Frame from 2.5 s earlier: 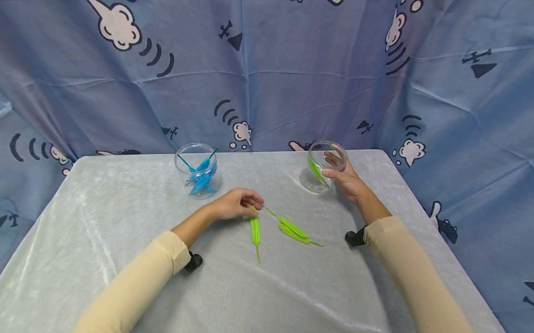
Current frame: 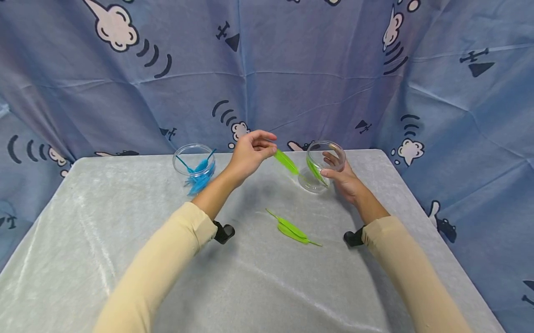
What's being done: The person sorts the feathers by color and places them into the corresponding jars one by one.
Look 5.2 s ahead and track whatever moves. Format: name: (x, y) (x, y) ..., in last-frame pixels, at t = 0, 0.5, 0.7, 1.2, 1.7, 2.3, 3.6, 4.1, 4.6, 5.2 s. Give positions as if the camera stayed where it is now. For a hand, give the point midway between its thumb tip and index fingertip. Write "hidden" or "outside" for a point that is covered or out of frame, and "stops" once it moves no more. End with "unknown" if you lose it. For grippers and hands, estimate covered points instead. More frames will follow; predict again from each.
green feather: (288, 163) (302, 138) (307, 138) (315, 143) (319, 156) hidden hidden hidden hidden hidden
green feather: (290, 227) (290, 227) (290, 227) (290, 227) (290, 227) (290, 227) (290, 227) (291, 223) (298, 210) (313, 175)
left hand: (286, 145) (298, 126) (304, 124) (318, 131) (325, 147) (320, 161) (283, 211) (283, 211) (287, 204) (301, 174)

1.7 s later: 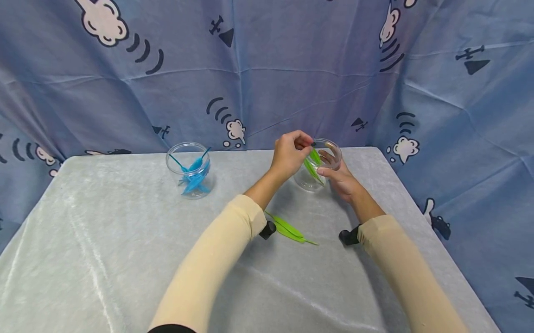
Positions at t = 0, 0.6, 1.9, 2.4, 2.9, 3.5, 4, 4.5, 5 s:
green feather: (286, 226) (286, 226) (286, 226) (287, 222) (293, 209) (309, 174) (315, 148) (314, 154) (318, 160)
left hand: (321, 145) (316, 159) (279, 209) (279, 210) (283, 203) (297, 173) (304, 147) (311, 144) (320, 149)

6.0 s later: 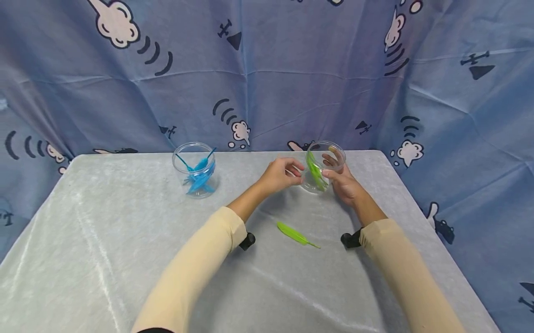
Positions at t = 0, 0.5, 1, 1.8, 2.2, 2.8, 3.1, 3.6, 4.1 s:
green feather: (294, 234) (294, 234) (294, 236) (294, 235) (295, 236) (294, 222) (297, 203) (302, 165) (308, 148)
left hand: (312, 176) (300, 210) (295, 224) (294, 223) (296, 221) (297, 205) (299, 188) (302, 152) (307, 135)

